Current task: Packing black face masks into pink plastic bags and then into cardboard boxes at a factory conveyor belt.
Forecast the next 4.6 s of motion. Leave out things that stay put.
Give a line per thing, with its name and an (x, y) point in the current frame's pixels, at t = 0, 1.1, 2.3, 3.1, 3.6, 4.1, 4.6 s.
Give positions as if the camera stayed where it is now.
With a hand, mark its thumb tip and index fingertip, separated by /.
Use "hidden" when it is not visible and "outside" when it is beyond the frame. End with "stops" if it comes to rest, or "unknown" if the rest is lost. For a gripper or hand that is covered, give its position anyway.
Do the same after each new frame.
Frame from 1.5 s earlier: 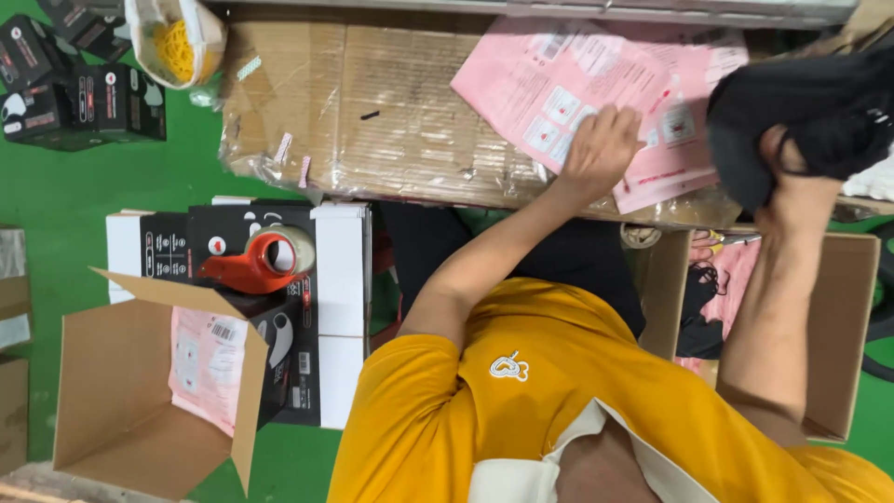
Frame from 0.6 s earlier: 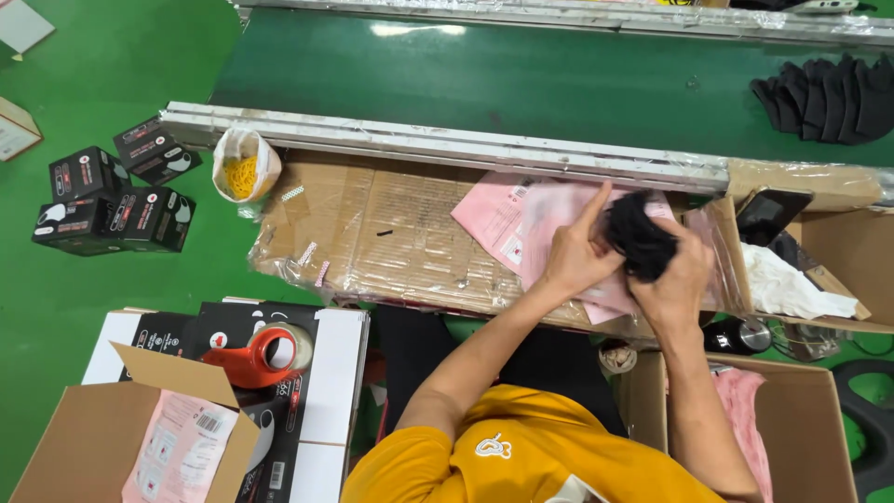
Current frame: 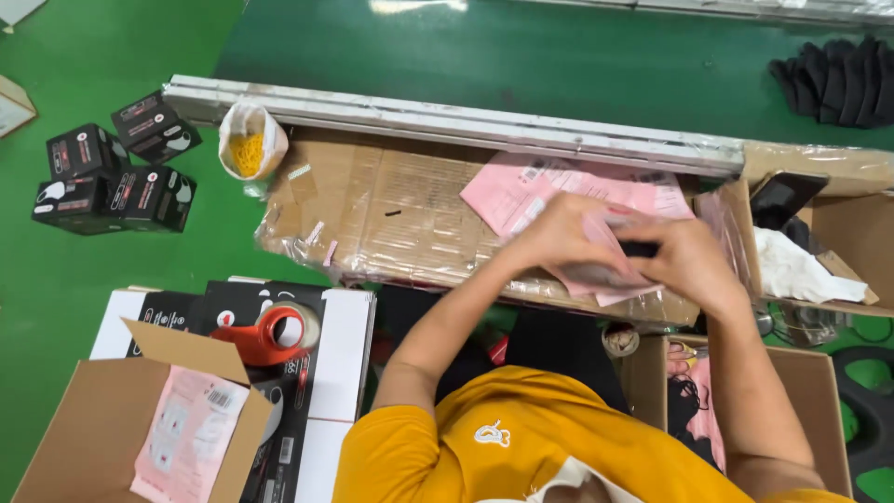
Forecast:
stack of black face masks: (838, 81) (838, 81) (559, 217) (551, 241) (639, 212) (615, 238) (637, 279)
pink plastic mask bag: (594, 251) (446, 208) (372, 216) stops
left hand: (614, 271)/(625, 211) (421, 150)/(419, 166) (549, 241)/(528, 167) (543, 250)/(511, 193) (485, 237)/(490, 205) (611, 263)/(591, 210) (638, 291)/(658, 242)
right hand: (621, 267)/(616, 234) (576, 227)/(590, 190) (586, 251)/(592, 145) (574, 250)/(578, 230) (643, 216)/(647, 207) (645, 233)/(652, 217) (621, 259)/(678, 199)

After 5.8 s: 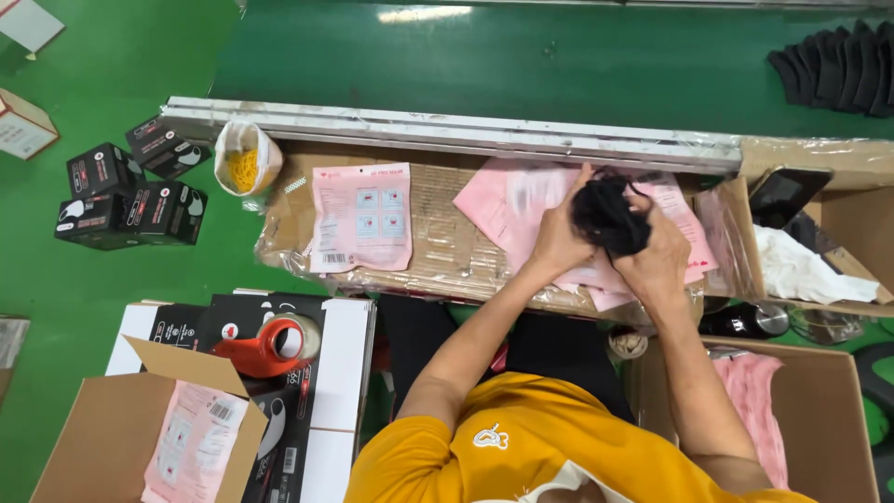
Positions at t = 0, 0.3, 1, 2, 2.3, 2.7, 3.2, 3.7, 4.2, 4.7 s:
stack of black face masks: (610, 214) (651, 251) hidden hidden hidden hidden hidden hidden hidden hidden
stack of black face masks: (838, 70) (838, 70) (838, 70) (838, 70) (664, 149) (523, 213) (542, 224) (535, 221) (697, 284) (541, 212)
pink plastic mask bag: (552, 217) (576, 247) (564, 249) (367, 210) (369, 202) stops
left hand: (593, 227)/(586, 163) (626, 257)/(633, 205) (577, 230)/(577, 213) (321, 167)/(272, 150) (406, 178)/(359, 132) (519, 235)/(495, 155) (548, 255)/(509, 176) (530, 230)/(499, 174) (447, 224)/(448, 190) (475, 238)/(509, 202)
right hand: (614, 232)/(631, 199) (651, 267)/(651, 253) (599, 252)/(608, 196) unknown

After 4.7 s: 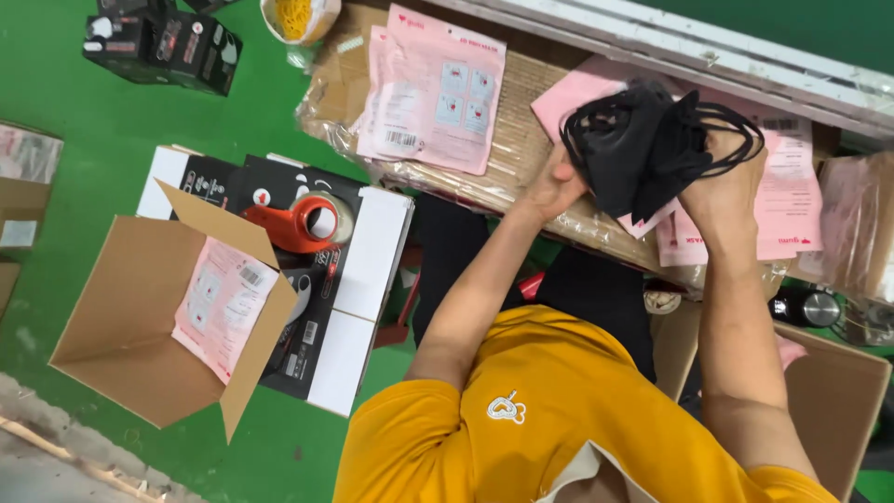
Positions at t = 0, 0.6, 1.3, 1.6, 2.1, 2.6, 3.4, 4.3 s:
stack of black face masks: (650, 147) (634, 148) (805, 153) (867, 204) (787, 156) (754, 157) hidden hidden
pink plastic mask bag: (573, 105) (573, 105) (573, 105) (666, 133) (769, 145) (791, 198) (680, 269) (685, 227)
left hand: (555, 162)/(603, 122) (627, 164)/(623, 123) (726, 137)/(720, 116) (688, 196)/(690, 177) (717, 140)/(726, 126) (737, 166)/(763, 81) (680, 240)/(685, 206) (690, 202)/(683, 196)
right hand: (674, 132)/(683, 122) (644, 174)/(735, 79) (766, 185)/(811, 166) (830, 219)/(877, 195) (751, 171)/(767, 156) (752, 203)/(768, 163) (705, 264)/(708, 247) (707, 207)/(712, 205)

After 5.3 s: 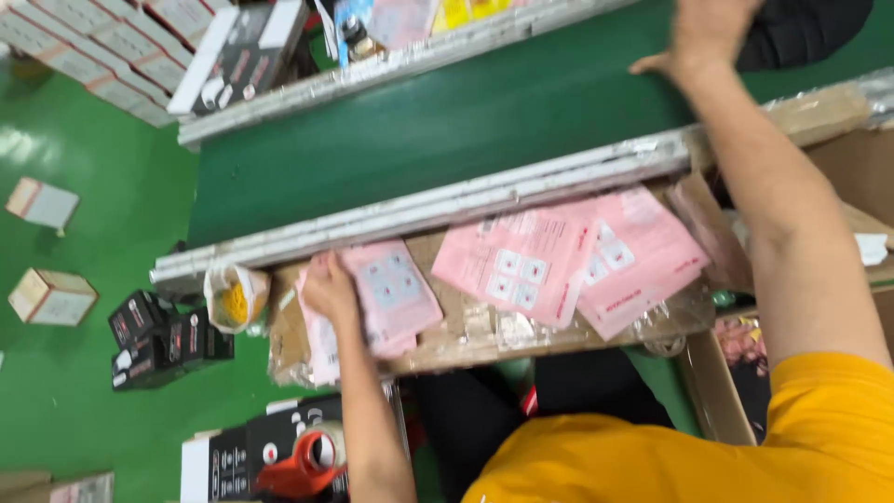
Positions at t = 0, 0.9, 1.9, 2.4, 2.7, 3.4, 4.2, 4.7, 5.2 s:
stack of black face masks: (803, 31) (647, 264) outside (663, 252) (677, 265) (757, 209) (639, 235) (623, 237) hidden
pink plastic mask bag: (514, 261) (514, 261) (514, 261) (514, 261) (514, 261) (533, 245) (587, 297) (598, 315) (597, 329)
left hand: (333, 255)/(321, 260) (637, 300)/(595, 225) (548, 302)/(543, 247) (645, 302)/(641, 256) (657, 299)/(651, 269) (608, 256)/(603, 246) (612, 272)/(601, 228) (596, 310)/(588, 281) (610, 320)/(591, 300)
right hand: (633, 67)/outside (671, 295)/(664, 246) (789, 259)/(785, 271) (689, 256)/(696, 233) (653, 301)/(669, 228) (705, 254)/(731, 215) (662, 297)/(652, 263) (645, 305)/(637, 279) (656, 324)/(631, 322)

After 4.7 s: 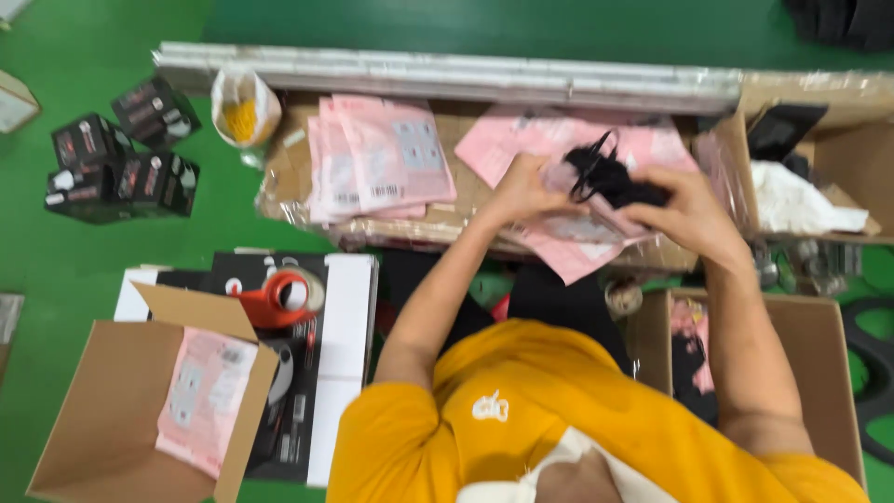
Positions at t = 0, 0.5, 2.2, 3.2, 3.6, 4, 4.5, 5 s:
stack of black face masks: (842, 21) hidden hidden (627, 190) (615, 188) (792, 269) (644, 173) (667, 242)
pink plastic mask bag: (580, 217) (568, 235) (398, 134) (410, 165) stops
left hand: (579, 211)/(578, 184) (589, 224)/(575, 205) (428, 127)/(411, 100) (615, 212)/(609, 134) (610, 201)/(606, 136) (538, 173)/(539, 132) (619, 204)/(626, 157) (647, 238)/(682, 219)
right hand: (626, 214)/(624, 189) (627, 241)/(605, 236) unknown

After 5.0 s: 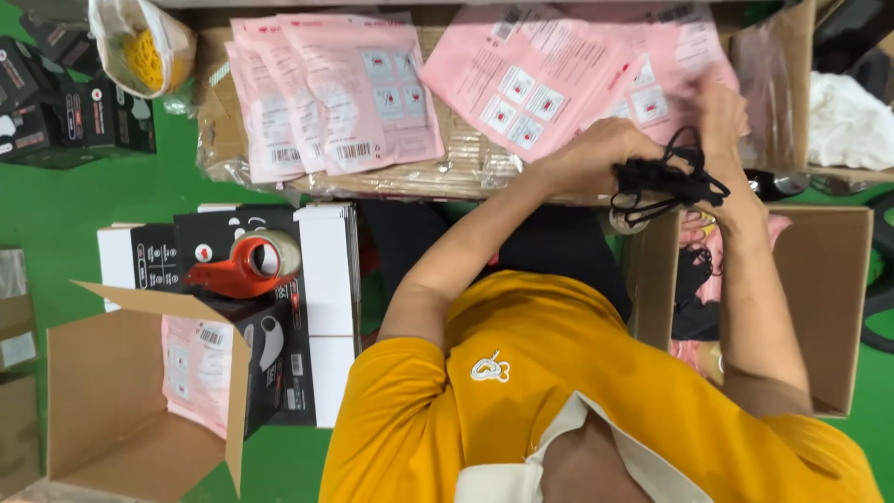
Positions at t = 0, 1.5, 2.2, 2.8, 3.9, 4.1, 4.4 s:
stack of black face masks: (668, 182) (647, 128) hidden hidden hidden hidden hidden
pink plastic mask bag: (360, 92) (360, 92) (360, 92) (360, 92) (201, 319) (206, 377) (212, 449)
pink plastic mask bag: (524, 81) (607, 143) (618, 126) (498, 57) (268, 249) (261, 321) (253, 399)
left hand: (645, 176)/(688, 153) (633, 156)/(642, 49) (637, 105)/(625, 100) (439, 41)/(439, 29) (234, 454)/outside (297, 462)/outside (323, 394)/(280, 431)
right hand: (648, 153)/(694, 94) (661, 155)/(641, 119) (659, 112)/(680, 118) (492, 110)/(557, 2) (251, 208)/(235, 191) unknown

